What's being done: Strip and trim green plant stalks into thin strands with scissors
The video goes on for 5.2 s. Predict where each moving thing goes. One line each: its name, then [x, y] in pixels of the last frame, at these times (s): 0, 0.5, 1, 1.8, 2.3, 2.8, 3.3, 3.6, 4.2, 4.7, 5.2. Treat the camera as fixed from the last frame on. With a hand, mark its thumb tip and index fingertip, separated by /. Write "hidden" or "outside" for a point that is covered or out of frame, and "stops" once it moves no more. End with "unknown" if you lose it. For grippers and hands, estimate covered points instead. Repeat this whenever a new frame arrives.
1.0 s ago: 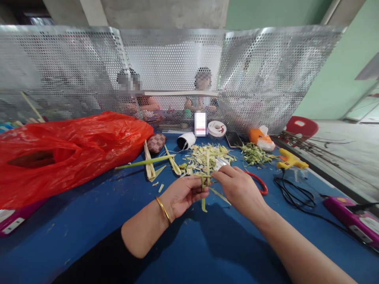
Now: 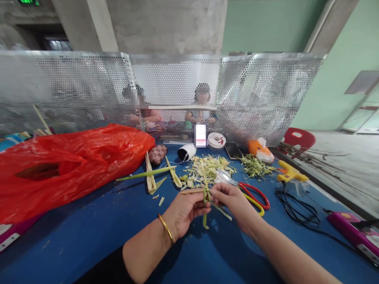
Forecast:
green leaf strips woven on a thin stick: [206, 195] [205, 193] [211, 201] [214, 204] [206, 193] [200, 186] [199, 184] [199, 183] [200, 186] [209, 191] [205, 191]
left hand: [211, 194]/[214, 192] [207, 195]/[208, 190] [214, 198]/[218, 198] [215, 195]/[220, 205] [206, 186]/[208, 193] [201, 177]/[202, 185] [199, 176]/[203, 179] [204, 183]/[205, 179] [200, 180]/[205, 182] [212, 187]/[213, 191] [210, 186]/[206, 193]
right hand: [209, 189]/[212, 195] [210, 190]/[213, 195] [209, 192]/[212, 191] [218, 181]/[224, 191] [225, 176]/[226, 179] [196, 204]/[196, 214] [200, 212]/[209, 221] [206, 208]/[208, 215] [216, 191]/[216, 200] [210, 194]/[212, 206] [210, 193]/[212, 201]

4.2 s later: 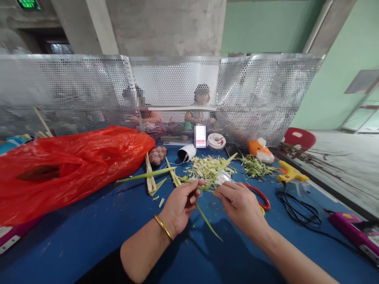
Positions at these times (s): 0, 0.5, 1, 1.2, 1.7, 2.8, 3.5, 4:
green leaf strips woven on a thin stick: [200, 187] [209, 192] [205, 192] [212, 198] [216, 208] [208, 192] [212, 205] [204, 190]
left hand: [200, 181]/[205, 183] [212, 188]/[213, 192] [210, 187]/[206, 194] [217, 192]/[215, 207] [224, 210]/[225, 220] [212, 185]/[218, 195] [219, 198]/[217, 213] [208, 186]/[210, 191]
right hand: [216, 192]/[216, 201] [210, 195]/[212, 208] [210, 194]/[212, 202] [213, 187]/[217, 198] [220, 185]/[222, 192] [227, 175]/[225, 190] [212, 188]/[220, 198] [211, 192]/[211, 197]

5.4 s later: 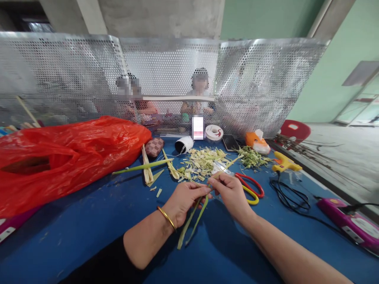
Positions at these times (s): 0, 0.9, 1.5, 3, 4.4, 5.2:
green leaf strips woven on a thin stick: [208, 190] [200, 180] [202, 183] [213, 203] [200, 182] [200, 185]
left hand: [213, 189]/[212, 192] [205, 178]/[203, 174] [206, 183]/[205, 178] [216, 203]/[214, 212] [203, 176]/[204, 177] [208, 181]/[205, 179]
right hand: [209, 177]/[213, 188] [197, 192]/[197, 200] [197, 196]/[204, 210] [204, 190]/[206, 195] [207, 184]/[215, 196] [193, 196]/[200, 204]

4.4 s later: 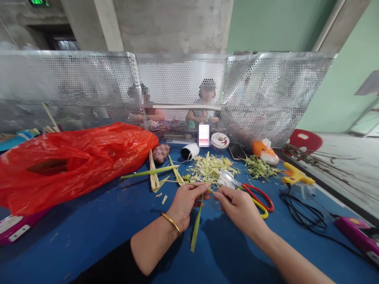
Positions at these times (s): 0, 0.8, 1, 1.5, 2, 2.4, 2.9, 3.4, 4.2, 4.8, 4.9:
green leaf strips woven on a thin stick: [207, 191] [208, 193] [208, 193] [205, 189] [206, 195] [215, 202] [211, 193] [212, 198] [205, 200] [199, 195] [202, 197]
left hand: [210, 184]/[211, 186] [215, 190]/[213, 188] [213, 190]/[212, 187] [209, 184]/[209, 184] [210, 187]/[207, 186] [222, 199]/[221, 204] [214, 192]/[213, 192] [216, 194]/[217, 202] [211, 191]/[211, 198] [202, 182]/[207, 187] [206, 184]/[209, 189]
right hand: [215, 193]/[222, 206] [200, 205]/[207, 213] [200, 206]/[208, 216] [204, 200]/[211, 214] [209, 200]/[216, 215] [216, 186]/[220, 196] [217, 185]/[220, 194] [236, 174]/[236, 172] [207, 218]/[204, 226] [203, 216]/[196, 216] [200, 219]/[192, 219]

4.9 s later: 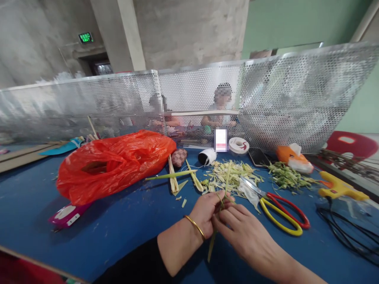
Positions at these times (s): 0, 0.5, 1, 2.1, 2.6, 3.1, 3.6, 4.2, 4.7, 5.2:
green leaf strips woven on a thin stick: [223, 202] [231, 202] [228, 202] [236, 203] [232, 195] [233, 198] [235, 201] [230, 196] [234, 202] [232, 199]
left hand: [226, 189]/[229, 194] [233, 195]/[237, 200] [231, 197]/[230, 194] [241, 205]/[245, 204] [240, 200]/[240, 198] [236, 197]/[235, 194] [240, 201]/[240, 201] [229, 193]/[230, 193] [236, 200]/[232, 200] [234, 195]/[232, 196]
right hand: [221, 224]/[213, 224] [237, 194]/[237, 199] [232, 198]/[242, 210] [241, 197]/[240, 199] [238, 193]/[243, 203] [240, 192]/[244, 201] [244, 188]/[249, 194] [242, 191]/[241, 192] [241, 200]/[238, 202] [248, 189]/[249, 196]

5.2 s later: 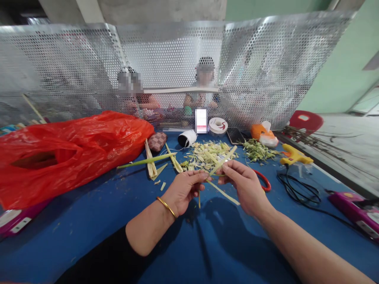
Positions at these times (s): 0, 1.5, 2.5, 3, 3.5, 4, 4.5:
green leaf strips woven on a thin stick: [207, 178] [208, 178] [209, 181] [220, 196] [222, 203] [219, 197] [212, 172]
left hand: [209, 174]/[207, 175] [210, 182]/[204, 161] [214, 186]/[217, 186] [226, 204]/[226, 206] [231, 217]/[233, 212] [228, 207]/[230, 202] [216, 172]/[218, 172]
right hand: [221, 166]/[222, 173] [216, 177]/[217, 183] [206, 177]/[214, 181] [208, 174]/[214, 190] [205, 179]/[210, 185] [207, 173]/[212, 180] [219, 158]/[209, 171]

